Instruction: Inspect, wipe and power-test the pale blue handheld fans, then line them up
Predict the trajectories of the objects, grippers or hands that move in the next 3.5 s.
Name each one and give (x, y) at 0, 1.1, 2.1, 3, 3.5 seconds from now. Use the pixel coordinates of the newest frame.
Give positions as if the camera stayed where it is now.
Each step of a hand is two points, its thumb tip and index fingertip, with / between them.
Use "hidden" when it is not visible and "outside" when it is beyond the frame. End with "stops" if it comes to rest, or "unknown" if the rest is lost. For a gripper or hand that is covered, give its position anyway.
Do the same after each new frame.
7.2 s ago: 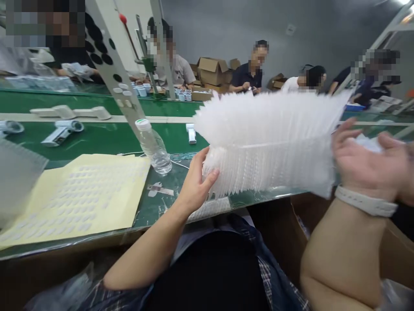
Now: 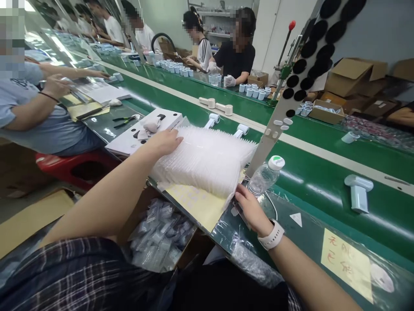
white charging cable: (273, 206) (279, 253) (272, 206) (251, 201) (250, 219)
left hand: (179, 135)/(175, 132) (230, 172)/(229, 172) (231, 178)/(233, 172) (159, 111)/(141, 101) (247, 208)/(243, 202)
right hand: (233, 192)/(229, 184) (266, 197)/(262, 194) (247, 200)/(241, 188) (248, 191)/(243, 194) (242, 189)/(237, 191)

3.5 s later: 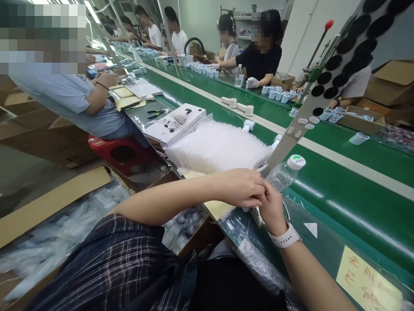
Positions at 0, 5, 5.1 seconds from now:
pair of pale blue handheld fans: hidden (374, 279) (351, 274)
white charging cable: (260, 218) (319, 239) (319, 239)
left hand: (259, 203)/(255, 198) (374, 269)/(365, 274) (358, 255)/(358, 272)
right hand: (256, 185)/(251, 187) outside/(351, 293) outside

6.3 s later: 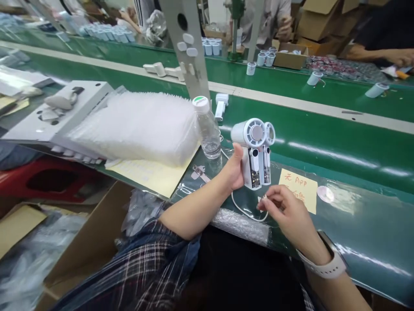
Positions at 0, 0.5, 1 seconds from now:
pair of pale blue handheld fans: (254, 149) (250, 150) (244, 148)
white charging cable: (245, 213) (237, 200) (246, 204)
left hand: (235, 142)/(258, 153) (228, 143)/(254, 161) (220, 143)/(247, 159)
right hand: (260, 199)/(264, 200) (247, 195)/(250, 207) (260, 190)/(257, 202)

